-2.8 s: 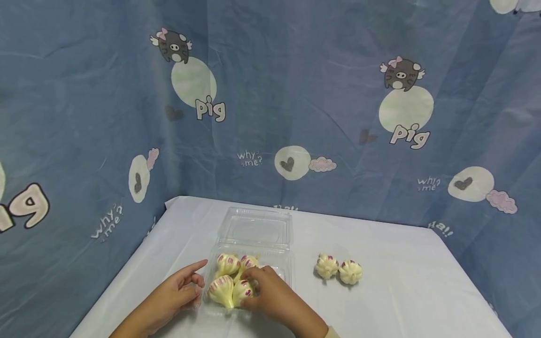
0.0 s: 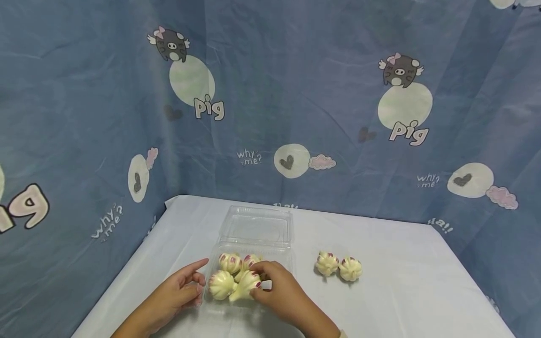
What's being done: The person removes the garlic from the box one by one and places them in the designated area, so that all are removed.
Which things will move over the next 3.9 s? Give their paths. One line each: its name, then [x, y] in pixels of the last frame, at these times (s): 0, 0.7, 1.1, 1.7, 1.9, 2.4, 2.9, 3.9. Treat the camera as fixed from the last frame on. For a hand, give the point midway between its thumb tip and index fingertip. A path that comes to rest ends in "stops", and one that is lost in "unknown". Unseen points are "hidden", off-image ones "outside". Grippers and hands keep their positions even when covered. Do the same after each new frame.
white garlic bulb with purple streaks: [246, 284] [251, 286] [259, 281] [275, 279] [282, 278] [300, 277] [315, 274] [342, 268]
right hand: [241, 279] [247, 281] [253, 277] [270, 275] [277, 274] [295, 274] [311, 271] [339, 267]

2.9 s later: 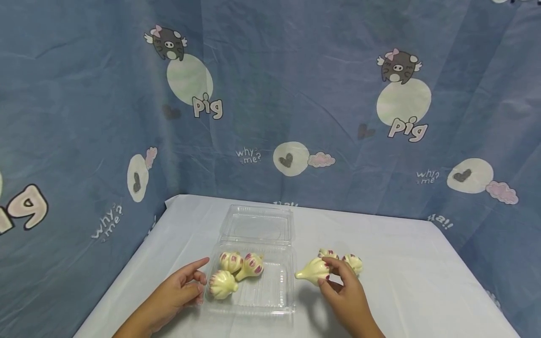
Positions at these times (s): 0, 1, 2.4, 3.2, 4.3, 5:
white garlic bulb with purple streaks: [315, 271] [342, 265] [374, 262] [382, 266] [380, 272] [377, 273]
right hand: [311, 268] [339, 264] [369, 260] [378, 264] [371, 267] [370, 267]

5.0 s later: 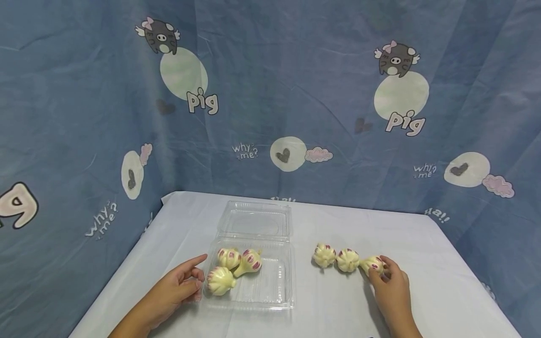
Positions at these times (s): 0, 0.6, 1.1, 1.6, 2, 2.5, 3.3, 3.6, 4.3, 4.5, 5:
right hand: [367, 261] [370, 260] [375, 258] [344, 262] [309, 279] [284, 296] [256, 280] [245, 280] [232, 273] [228, 272] [218, 278]

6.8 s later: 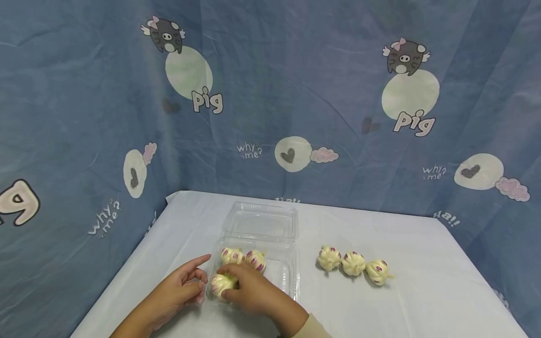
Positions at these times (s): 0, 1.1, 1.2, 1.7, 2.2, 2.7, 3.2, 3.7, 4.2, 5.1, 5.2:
white garlic bulb with purple streaks: [223, 285] [225, 275] [225, 274] [232, 271] [245, 272] [265, 271] [286, 270] [306, 269] [320, 270] [330, 284] [331, 284]
right hand: [211, 285] [212, 272] [212, 272] [220, 267] [233, 269] [253, 267] [274, 268] [292, 265] [307, 265] [318, 281] [319, 282]

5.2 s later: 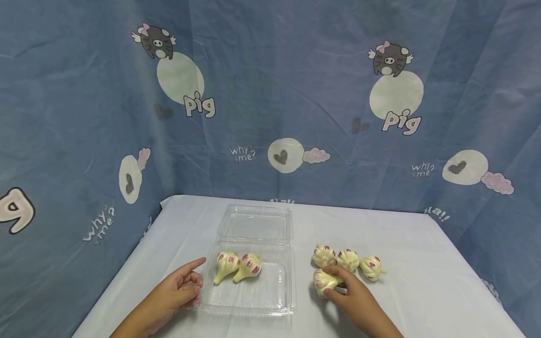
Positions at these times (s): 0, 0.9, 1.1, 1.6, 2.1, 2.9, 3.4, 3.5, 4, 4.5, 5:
white garlic bulb with purple streaks: [325, 282] [327, 284] [328, 284] [332, 286] [334, 286] [336, 292] stops
right hand: [314, 280] [314, 281] [315, 281] [316, 277] [318, 274] [319, 284] [315, 286] [314, 285] [312, 275] [282, 274] [254, 268]

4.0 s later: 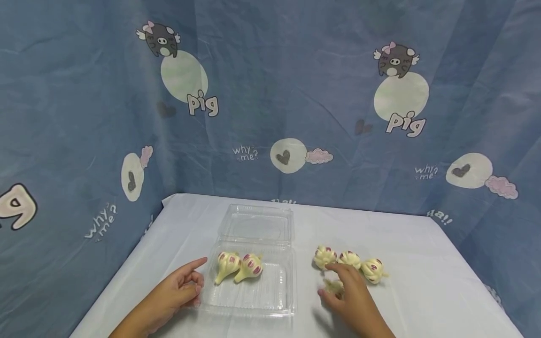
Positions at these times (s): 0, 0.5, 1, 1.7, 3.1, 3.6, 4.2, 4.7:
right hand: [313, 276] [284, 275] [256, 268] [240, 264] [241, 271] [242, 270] [242, 266] [242, 263]

